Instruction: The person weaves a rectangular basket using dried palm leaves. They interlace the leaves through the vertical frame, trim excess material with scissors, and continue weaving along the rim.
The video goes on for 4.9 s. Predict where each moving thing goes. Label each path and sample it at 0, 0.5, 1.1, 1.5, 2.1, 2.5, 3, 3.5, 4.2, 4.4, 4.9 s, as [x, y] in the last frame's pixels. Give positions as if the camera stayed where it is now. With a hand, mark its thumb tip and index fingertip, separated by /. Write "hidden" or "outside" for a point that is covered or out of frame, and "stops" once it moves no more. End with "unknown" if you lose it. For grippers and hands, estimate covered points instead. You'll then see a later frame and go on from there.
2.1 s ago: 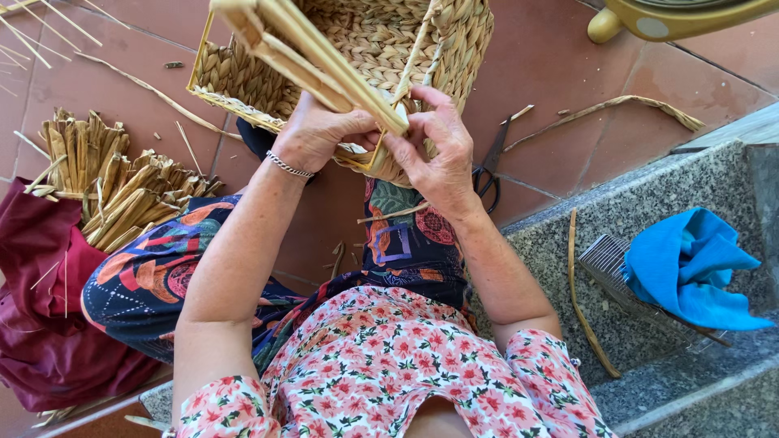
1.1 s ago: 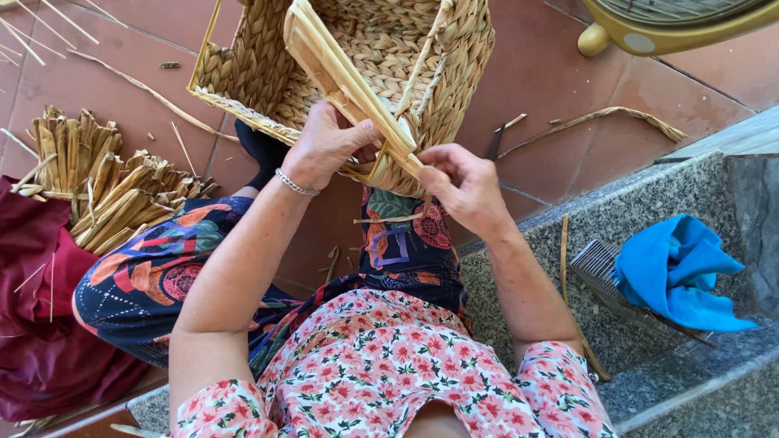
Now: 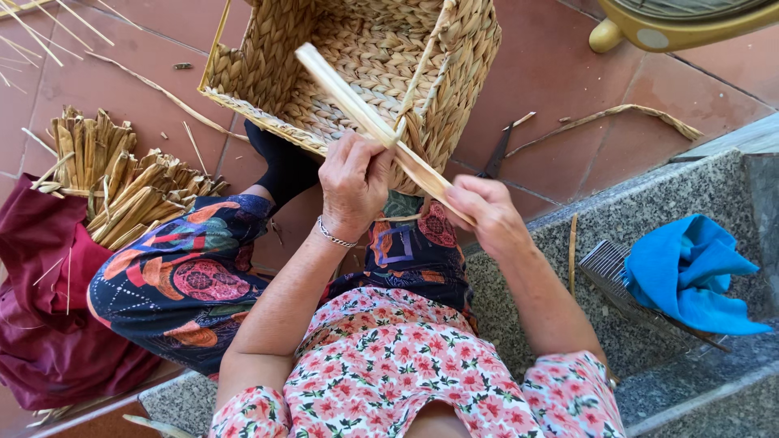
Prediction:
rectangular woven basket: [357, 68] [356, 69] [358, 73] [360, 71] [364, 71] [354, 75] [356, 82] [359, 83] [356, 85] stops
wide dried leaf strip: [383, 131] [478, 223] [453, 218] [413, 178] [436, 209] [353, 205] [219, 70] [228, 75] [307, 85] [313, 84] [310, 90]
left hand: [391, 146]/[382, 148] [388, 138]/[376, 139] [383, 136]/[381, 117] [385, 138]/[374, 144] [386, 164]/[386, 127] [366, 108]/[366, 115] [158, 34]/[165, 41] [87, 51]/[68, 26] [360, 130]/[361, 120] [362, 133]/[366, 118] [367, 149]/[368, 128]
right hand: [451, 191]/[458, 213] [580, 316]/[580, 334] [488, 231]/[492, 205] [411, 191]/[430, 209] [449, 200]/[435, 227] [389, 132]/[385, 107] [392, 137]/[384, 115] [398, 151]/[390, 113] [396, 157]/[394, 104] [395, 156]/[401, 99] [393, 151]/[408, 137]

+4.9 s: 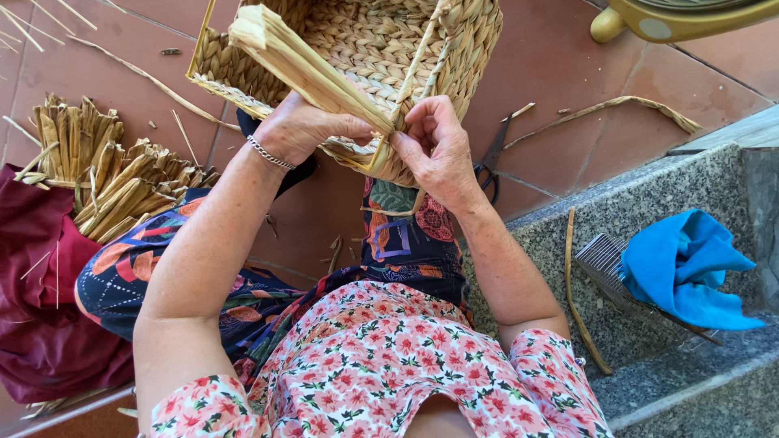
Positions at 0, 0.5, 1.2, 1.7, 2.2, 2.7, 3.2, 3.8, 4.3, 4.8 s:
rectangular woven basket: [353, 66] [353, 65] [351, 67] [345, 62] [357, 55] [356, 59] [379, 57] [405, 60] [396, 68] [384, 62]
wide dried leaf strip: [310, 71] [316, 69] [355, 99] [477, 199] [443, 191] [434, 225] stops
thin dried leaf strip: hidden hidden hidden hidden hidden hidden [411, 134] [506, 95] [597, 58] [467, 47]
left hand: [367, 132]/[368, 112] [373, 128]/[379, 115] [376, 140]/[382, 113] [374, 146]/[383, 111] [387, 135]/[380, 126] [396, 123]/[381, 132] [386, 118]/[374, 102] [407, 144]/[412, 130] [432, 79]/[427, 31] [389, 29]/[399, 51]
right hand: [393, 137]/[408, 122] [393, 144]/[399, 134] [484, 190]/[482, 197] [596, 277]/[596, 281] [471, 217]/[473, 193] [407, 189]/[421, 206] [480, 170]/[466, 184] [476, 196]/[495, 183] [477, 146]/[481, 144] [408, 110]/[415, 79]

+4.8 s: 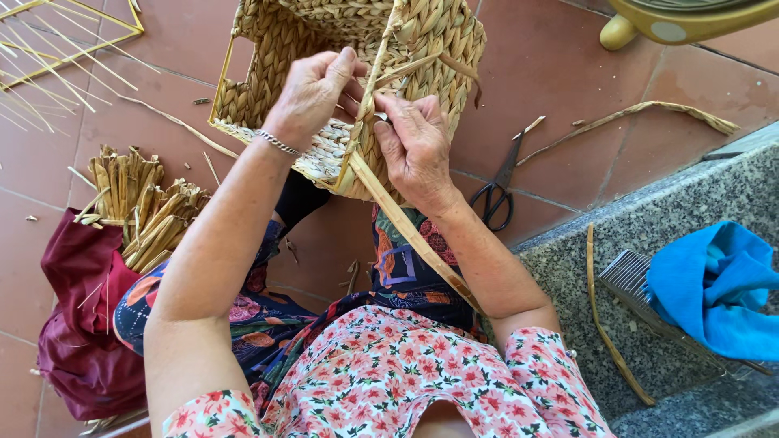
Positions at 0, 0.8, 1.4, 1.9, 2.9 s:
rectangular woven basket: [348, 83] [334, 80] [340, 81] [337, 79] [334, 74]
thin dried leaf strip: [426, 60] [318, 59] [297, 86] [310, 72] [385, 132]
left hand: [351, 51]/[368, 70] [299, 67]/[328, 84] [256, 88]/[267, 90] [350, 134]/[355, 126] [367, 144]/[329, 73]
right hand: [374, 125]/[376, 95] [376, 130]/[362, 108] [374, 134]/[382, 98] [370, 132]/[384, 121] [457, 154]/[450, 159]

